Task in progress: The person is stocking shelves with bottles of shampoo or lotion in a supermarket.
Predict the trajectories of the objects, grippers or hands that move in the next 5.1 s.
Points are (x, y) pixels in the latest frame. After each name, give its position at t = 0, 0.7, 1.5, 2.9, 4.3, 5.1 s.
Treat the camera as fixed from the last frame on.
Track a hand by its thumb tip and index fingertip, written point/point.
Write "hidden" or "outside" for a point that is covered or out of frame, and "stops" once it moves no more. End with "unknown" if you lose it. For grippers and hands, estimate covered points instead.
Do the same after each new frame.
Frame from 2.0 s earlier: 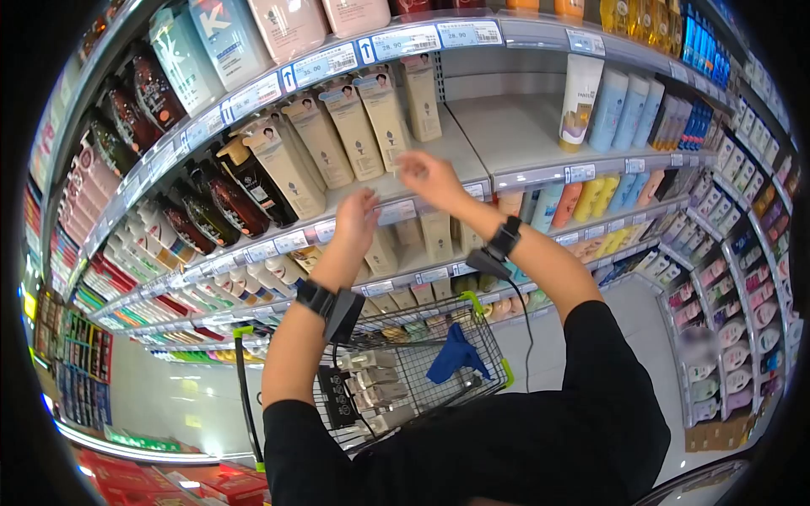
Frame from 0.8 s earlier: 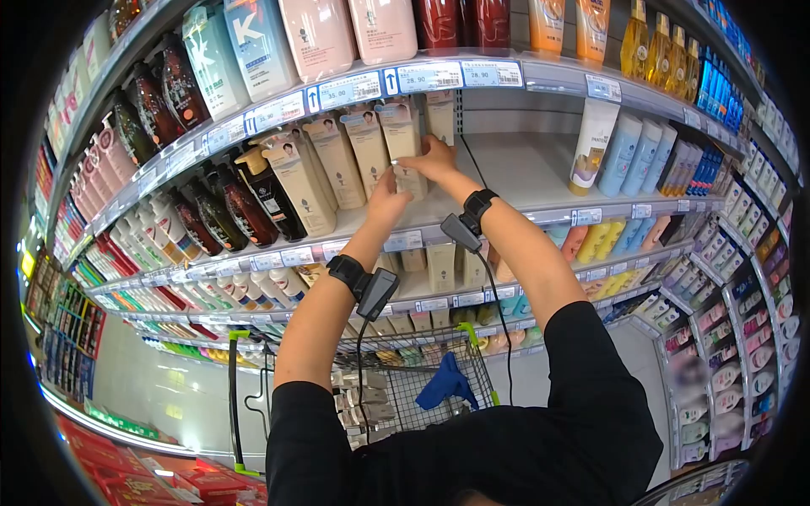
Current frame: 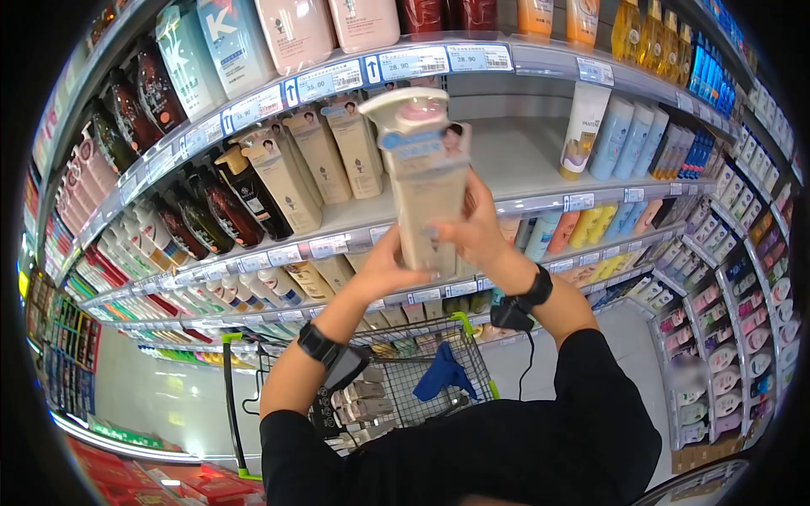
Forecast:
beige pump bottle: (428, 196) (399, 373) (370, 407) (393, 425) (374, 435) (374, 435)
left hand: (433, 277)/(427, 221) (375, 367)/(366, 315) (368, 405)/(354, 387) (390, 425)/(373, 418) (292, 223)/(270, 207) (313, 227)/(285, 203)
right hand: (429, 230)/(433, 176) (402, 381)/(381, 351) (378, 417)/(364, 394) (397, 435)/(387, 421) (316, 217)/(317, 195) (286, 201)/(315, 173)

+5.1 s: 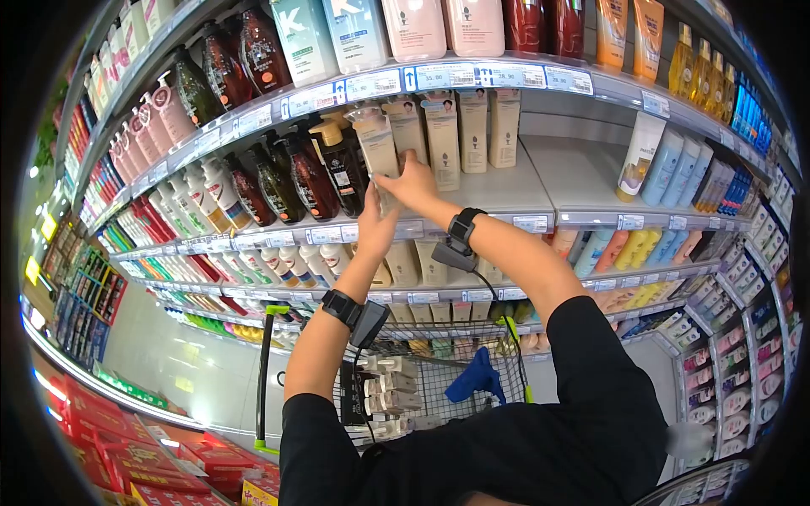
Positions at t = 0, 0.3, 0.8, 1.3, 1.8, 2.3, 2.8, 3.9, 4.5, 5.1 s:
beige pump bottle: (378, 154) (380, 152) (387, 177) (432, 316) (430, 379) (411, 393) (408, 397) (411, 396) (448, 394) (448, 394)
left hand: (397, 208)/(371, 182) (401, 219)/(372, 179) (388, 226)/(352, 173) (434, 339)/(423, 309) (429, 392)/(425, 370) (419, 407)/(407, 394) (414, 409)/(409, 398) (417, 398)/(410, 384) (445, 230)/(443, 212) (448, 195)/(430, 160)
right hand: (377, 178)/(405, 159) (370, 175)/(402, 161) (395, 209)/(407, 168) (445, 350)/(436, 320) (444, 396)/(437, 372) (426, 404)/(421, 386) (422, 410)/(419, 394) (453, 397)/(450, 387) (466, 211)/(467, 200) (442, 159)/(471, 139)

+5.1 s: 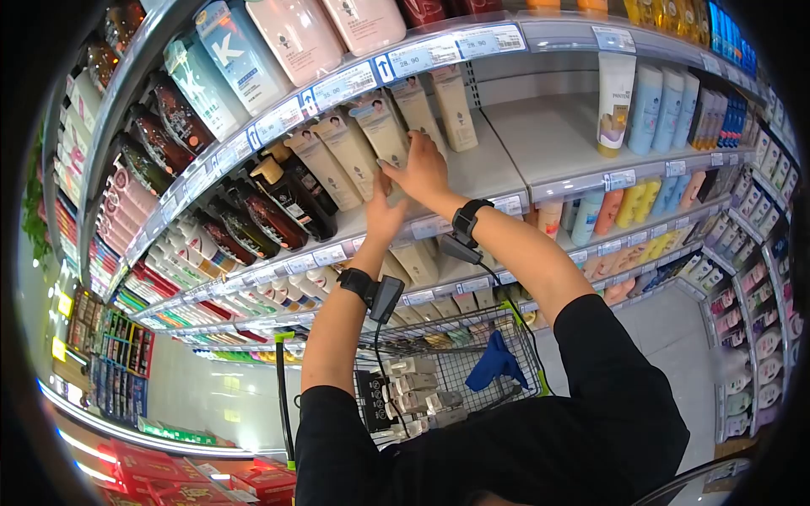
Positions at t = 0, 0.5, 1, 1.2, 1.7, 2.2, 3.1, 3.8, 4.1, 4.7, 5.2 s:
beige pump bottle: (385, 133) (397, 133) (438, 173) (473, 189) (459, 263) (419, 349) (431, 388) (422, 387) (424, 389) (428, 393) (426, 402)
left hand: (405, 199)/(379, 166) (410, 210)/(390, 172) (422, 223)/(392, 173) (454, 284)/(432, 229) (463, 369)/(446, 308) (435, 396)/(417, 365) (427, 414)/(420, 386) (403, 394)/(411, 384) (405, 390)/(412, 387) (409, 393)/(416, 387) (412, 399)/(416, 397)
right hand: (386, 165)/(413, 134) (391, 162)/(420, 138) (417, 202)/(432, 153) (453, 250)/(457, 175) (472, 251)/(435, 254) (414, 349)/(411, 327) (427, 394)/(421, 370) (423, 386)/(414, 369) (423, 388)/(415, 372) (425, 392)/(419, 375) (446, 387)/(440, 365)

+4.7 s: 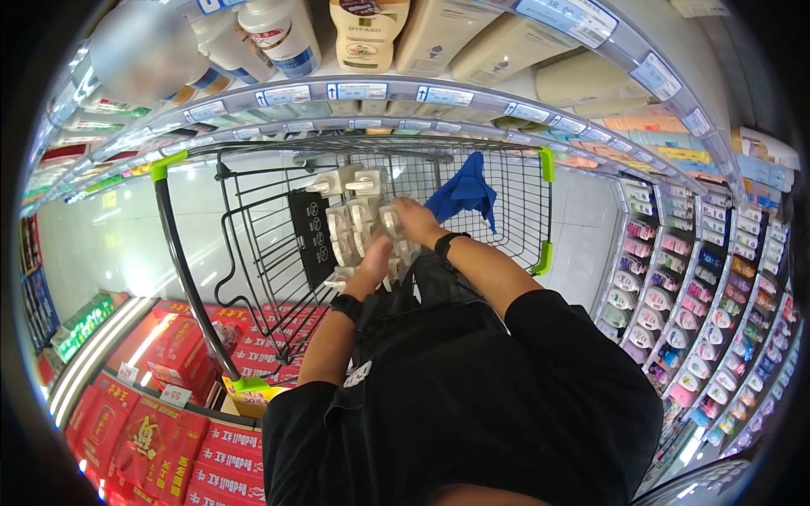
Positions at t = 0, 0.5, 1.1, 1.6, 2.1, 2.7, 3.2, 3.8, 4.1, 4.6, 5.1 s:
beige pump bottle: (395, 225) (338, 264) stops
wire shopping cart with green corners: (370, 228) (370, 228) (420, 233) (400, 228) (368, 225) (330, 248) (310, 259) (316, 256) (299, 266) stops
left hand: (392, 239)/(389, 222) (384, 240)/(381, 233) (437, 222)/(424, 218) (485, 255)/(478, 253) (465, 260)/(458, 258) (450, 280)/(445, 277) (449, 294)/(432, 287) (453, 269)/(446, 258) (640, 200)/(644, 171) (713, 58)/(716, 33) (709, 69)/(707, 34)
right hand: (400, 230)/(394, 203) (444, 235)/(440, 202) (544, 239)/(544, 226) (547, 252)/(549, 241) (533, 255)/(535, 239) (504, 283)/(499, 265) (487, 286)/(476, 273) (492, 277)/(484, 270) (664, 196)/(662, 182) unknown

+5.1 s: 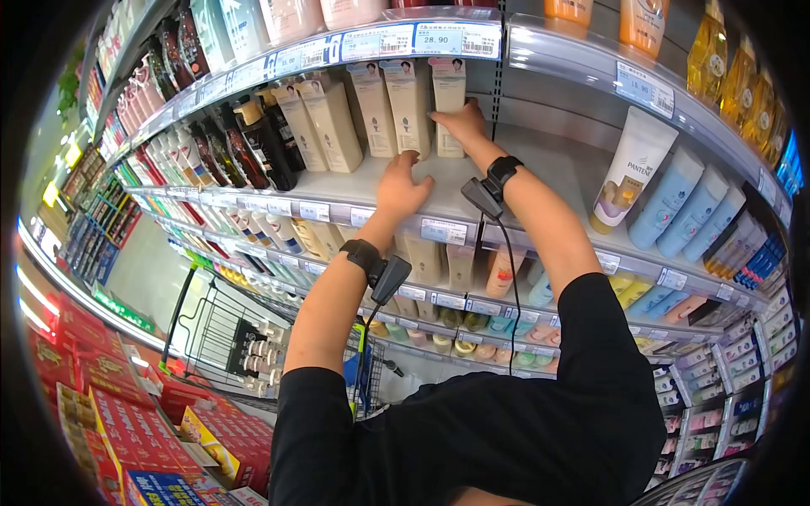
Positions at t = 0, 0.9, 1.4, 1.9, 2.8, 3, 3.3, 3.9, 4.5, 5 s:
beige pump bottle: (449, 108) (463, 135) (448, 313) (381, 317) (292, 338) (286, 343) (287, 341) (284, 340) (280, 348) (280, 348)
left hand: (428, 178)/(415, 155) (441, 182)/(426, 149) (440, 278)/(439, 235) (389, 365)/(385, 321) (312, 368)/(293, 344) (300, 364)/(291, 346) (298, 355)/(289, 344) (295, 352)/(292, 346) (292, 350)/(293, 346) (300, 300)/(310, 302)
right hand: (431, 115)/(462, 102) (463, 169)/(454, 138) (448, 303)/(390, 253) (394, 345)/(348, 301) (299, 351)/(293, 326) (294, 352)/(290, 332) (293, 349)/(294, 332) (288, 348)/(295, 333) (300, 349)/(296, 331) (319, 325)/(322, 315)

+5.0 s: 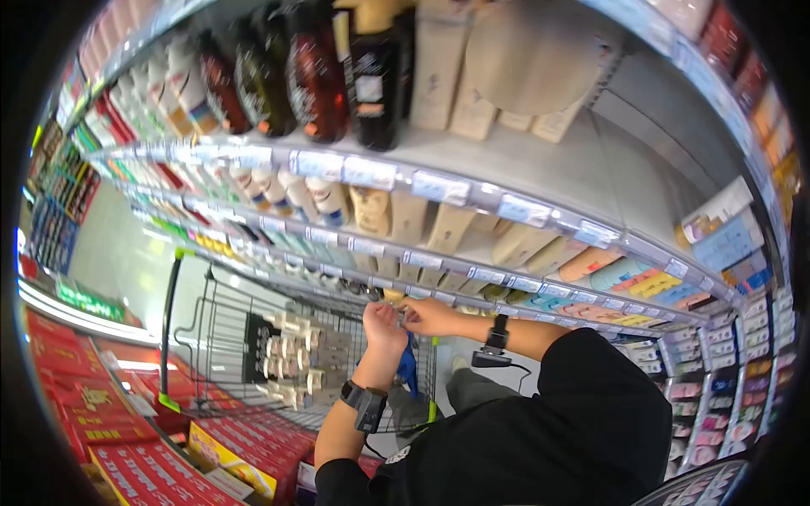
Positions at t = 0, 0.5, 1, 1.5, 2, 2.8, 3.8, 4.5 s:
beige pump bottle: (568, 93) (568, 93) (558, 90) (557, 89) (562, 92) (681, 271) (352, 379) (327, 400)
left hand: (379, 301)/(388, 300) (555, 168)/(544, 143) (554, 147)/(542, 122) (562, 157)/(547, 123) (558, 144)/(541, 115) (692, 272)/(716, 236) (364, 389)/(336, 373) (333, 399)/(326, 398)
right hand: (405, 329)/(401, 314) (587, 117)/(602, 97) (549, 107)/(569, 95) (549, 109)/(566, 98) (557, 120)/(561, 98) (656, 256)/(675, 202) (364, 391)/(335, 373) (341, 396)/(323, 394)

